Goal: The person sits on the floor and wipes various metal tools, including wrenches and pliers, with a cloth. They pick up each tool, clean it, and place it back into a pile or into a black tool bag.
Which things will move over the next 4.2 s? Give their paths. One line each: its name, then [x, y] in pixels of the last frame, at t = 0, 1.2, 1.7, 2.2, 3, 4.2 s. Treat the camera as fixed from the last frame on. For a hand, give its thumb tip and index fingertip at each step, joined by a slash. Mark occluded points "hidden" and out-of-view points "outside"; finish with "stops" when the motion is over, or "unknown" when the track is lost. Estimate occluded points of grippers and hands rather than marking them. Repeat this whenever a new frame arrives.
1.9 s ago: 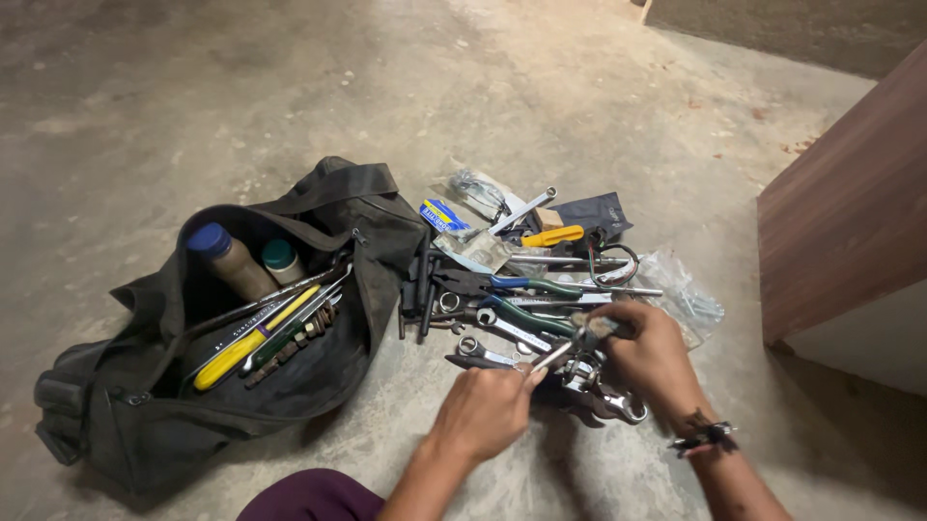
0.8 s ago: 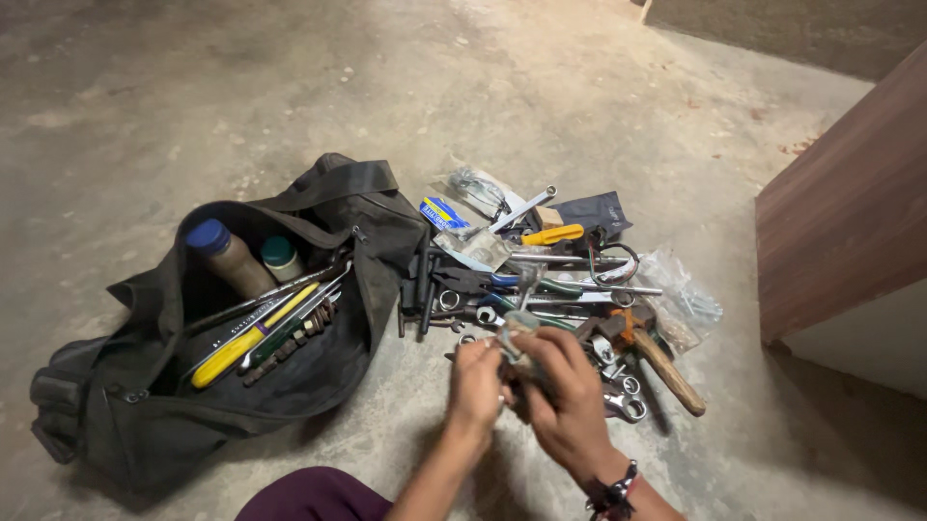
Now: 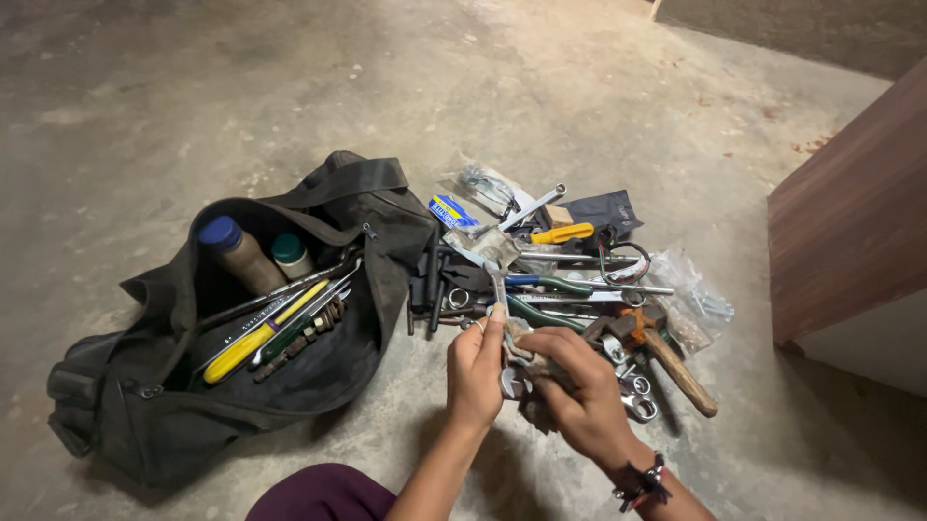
dirty blue-grey cloth: [533, 369] [537, 385] [524, 388] [524, 389] [579, 361] [664, 318]
silver open-ended wrench: [503, 326] [403, 284] [287, 304] [293, 308] [293, 322] [293, 322]
left hand: [496, 312]/[519, 339] [413, 309]/[401, 308] [279, 326]/[268, 306] [271, 316]/[272, 309] [453, 326]/[445, 308] [569, 333]/[557, 337]
right hand: [538, 379]/[526, 347] [539, 360]/[528, 330] [523, 373]/[511, 344] [518, 378]/[504, 353] [573, 343]/[567, 327] [663, 310]/[658, 294]

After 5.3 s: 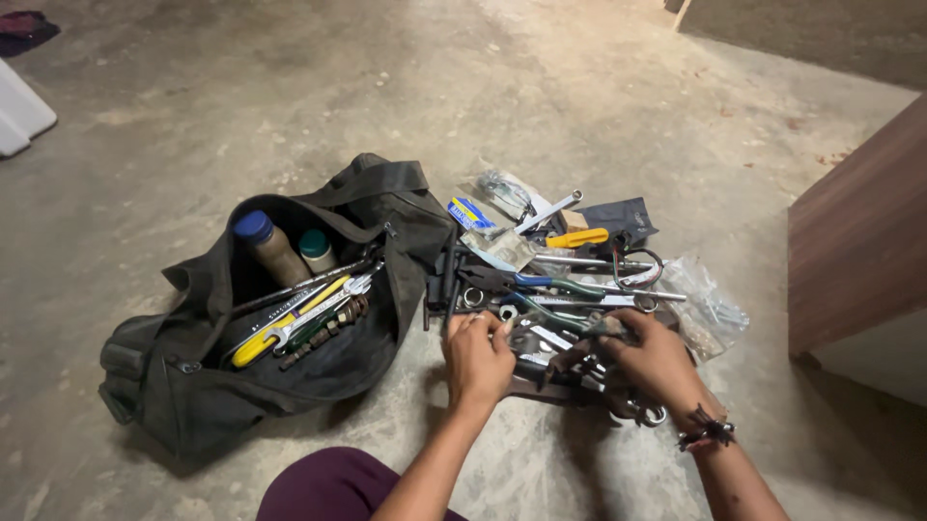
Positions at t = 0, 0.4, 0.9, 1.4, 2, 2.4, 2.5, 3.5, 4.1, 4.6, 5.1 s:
dirty blue-grey cloth: [608, 344] [603, 341] [587, 346] [577, 348] [556, 332] [523, 359] [518, 354] [549, 390] [559, 365] [541, 340] [503, 387]
flat multi-hole spanner: hidden [550, 317] [567, 343] [552, 362] [528, 352] [513, 327] [519, 321] [420, 353] [412, 311] [514, 327] [482, 327]
left hand: [506, 327]/[502, 333] [521, 328]/[522, 337] [558, 382]/[545, 379] [504, 323]/[542, 313] [522, 332]/[533, 321] [442, 315]/[520, 315] [450, 313]/[526, 315] [512, 318]/[530, 326] [431, 343]/[431, 338] [502, 319]/[526, 316] [443, 305]/[492, 299]
right hand: [603, 341]/[611, 316] [618, 301]/[603, 301] [582, 326]/[581, 302] [566, 320]/[582, 298] [568, 347]/[560, 297] [526, 388]/[505, 358] [529, 378]/[510, 349] [555, 403]/[536, 378] [569, 379]/[564, 353] [554, 363]/[539, 322] [516, 400]/[499, 366]

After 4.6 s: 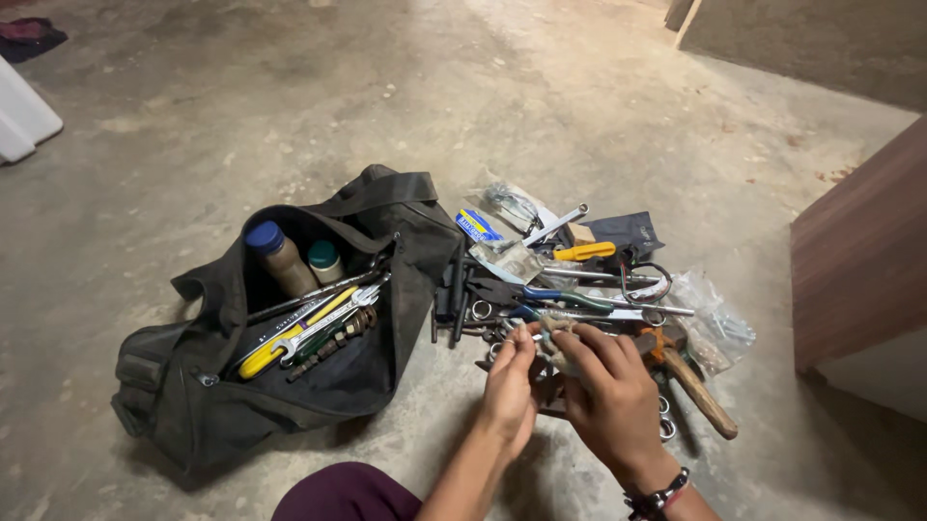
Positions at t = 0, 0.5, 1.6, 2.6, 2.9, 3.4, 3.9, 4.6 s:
dirty blue-grey cloth: [562, 352] [522, 399] [589, 351] [568, 381] [560, 388] [564, 380] [554, 384] [601, 373]
flat multi-hole spanner: [536, 339] [502, 339] [514, 328] [537, 347] [513, 328] [461, 312] [322, 307] [342, 310]
left hand: [520, 330]/[544, 327] [461, 315]/[509, 310] [515, 322]/[536, 351] [536, 335]/[532, 360] [503, 315]/[508, 336] [455, 314]/[467, 299] [332, 316]/[314, 305] [503, 353]/[499, 325]
right hand: [575, 375]/[561, 334] [536, 412]/[518, 378] [587, 349]/[582, 313] [552, 362]/[552, 356] [555, 368]/[548, 360] [557, 350]/[552, 342] [547, 360]/[547, 354] [592, 348]/[602, 344]

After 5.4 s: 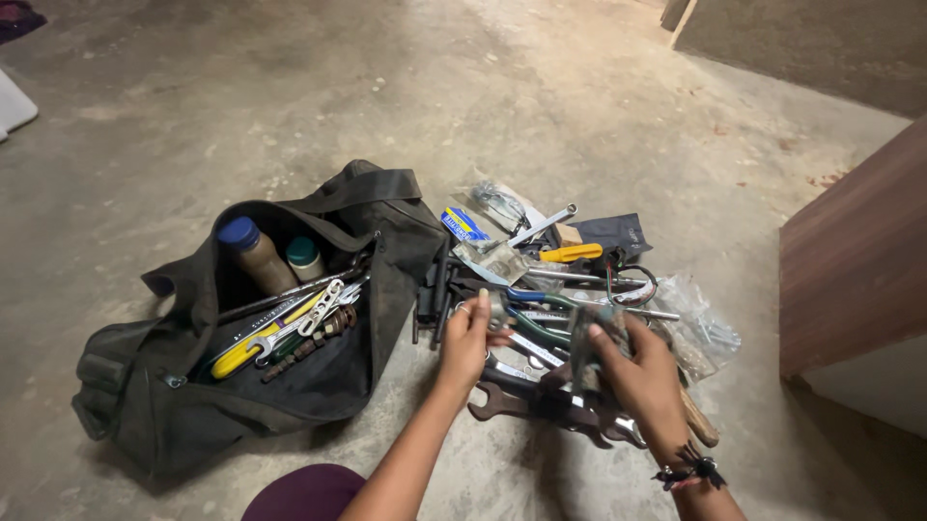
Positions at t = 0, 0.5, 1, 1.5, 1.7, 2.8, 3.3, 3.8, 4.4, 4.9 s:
dirty blue-grey cloth: [597, 347] [490, 377] [494, 366] [565, 357] [506, 371] [530, 378] [521, 395] [495, 393] [510, 379] [516, 385]
round metal socket piece: [492, 310] [481, 371] [467, 360] [455, 350] [485, 363] hidden [505, 386] [469, 362] [492, 369] hidden
left hand: [484, 294]/[503, 305] [461, 330]/[496, 338] [451, 335]/[500, 336] [409, 316]/[458, 319] [451, 325]/[502, 334] [506, 359]/[503, 321] [492, 337]/[490, 289] [441, 320]/[484, 342] [468, 332]/[498, 367] [475, 332]/[498, 369]
right hand: [594, 330]/[602, 318] [510, 407]/[496, 354] [521, 403]/[502, 348] [556, 363]/[555, 342] [514, 410]/[504, 367] [527, 375]/[533, 362] [509, 417]/[508, 359] [503, 422]/[483, 390] [519, 405]/[515, 351] [520, 407]/[520, 364]

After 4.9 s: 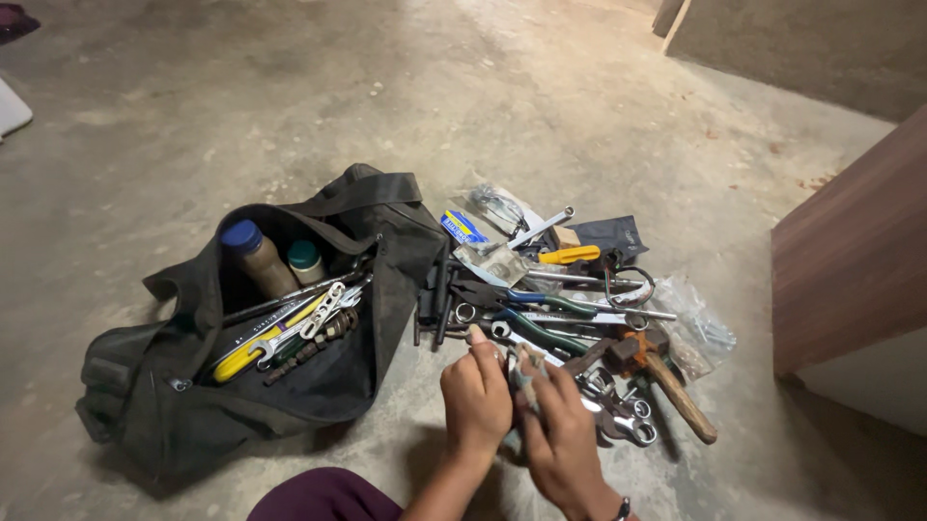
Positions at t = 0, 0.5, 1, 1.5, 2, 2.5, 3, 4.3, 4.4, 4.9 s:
dirty blue-grey cloth: [520, 385] [542, 388] [528, 405] [543, 396] [551, 413] [535, 413] [529, 432] [587, 378] [588, 381] [579, 391]
round metal socket piece: hidden hidden hidden [507, 373] [508, 374] [500, 378] [518, 380] [542, 351] [539, 351] [541, 364]
left hand: [480, 332]/[503, 369] [505, 337]/[513, 381] [519, 350]/[518, 369] [495, 316]/[495, 366] [488, 321]/[503, 357] [471, 326]/[493, 365] [526, 331]/[514, 377] [544, 365]/[539, 321] [545, 361]/[533, 320] [528, 381]/[530, 345]
right hand: [525, 406]/[524, 364] [547, 368]/[537, 353] [546, 378]/[526, 369] [528, 392]/[532, 344] [541, 387]/[534, 355] [515, 401]/[516, 371] [496, 418]/[505, 426] [575, 370]/[581, 342] [575, 368]/[578, 340] [579, 377]/[565, 354]

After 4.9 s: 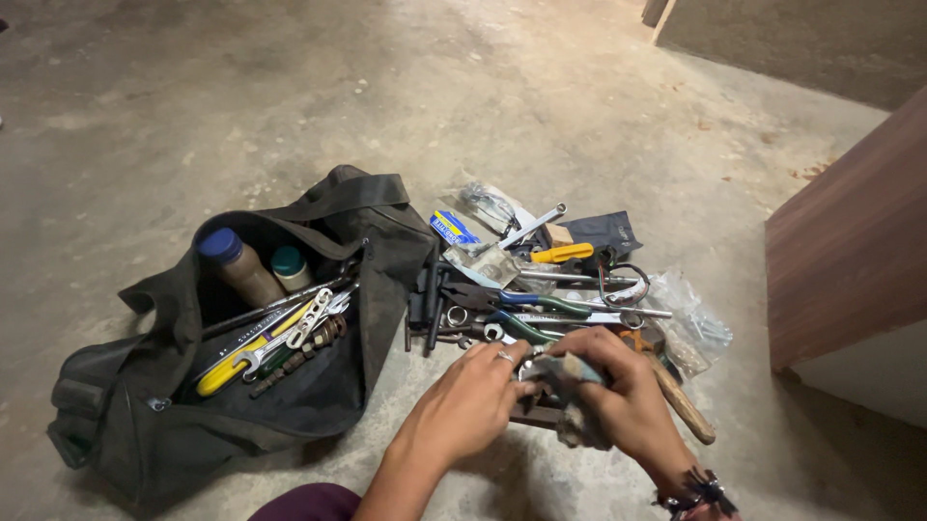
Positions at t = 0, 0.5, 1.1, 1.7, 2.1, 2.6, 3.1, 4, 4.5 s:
dirty blue-grey cloth: [571, 394] [567, 399] [586, 413] [598, 400] [600, 355] [575, 392] [581, 409] [550, 409] [550, 412]
round metal socket piece: [532, 366] [514, 363] [525, 368] [536, 373] [522, 366] [533, 384] [540, 377] [521, 385] hidden
left hand: [518, 384]/[520, 347] [544, 362]/[521, 332] [568, 425]/[545, 376] [550, 371]/[530, 377] [521, 340]/[523, 351] [532, 349]/[520, 360] [553, 376]/[528, 370] [518, 350]/[517, 368] [523, 357]/[514, 379]
right hand: [570, 378]/[556, 356] [559, 371]/[555, 352] [564, 388]/[563, 376] [595, 352]/[591, 342] [636, 320]/[615, 310] [557, 377]/[554, 352] [561, 387]/[555, 380] [521, 402]/[534, 389] [523, 403]/[528, 384]

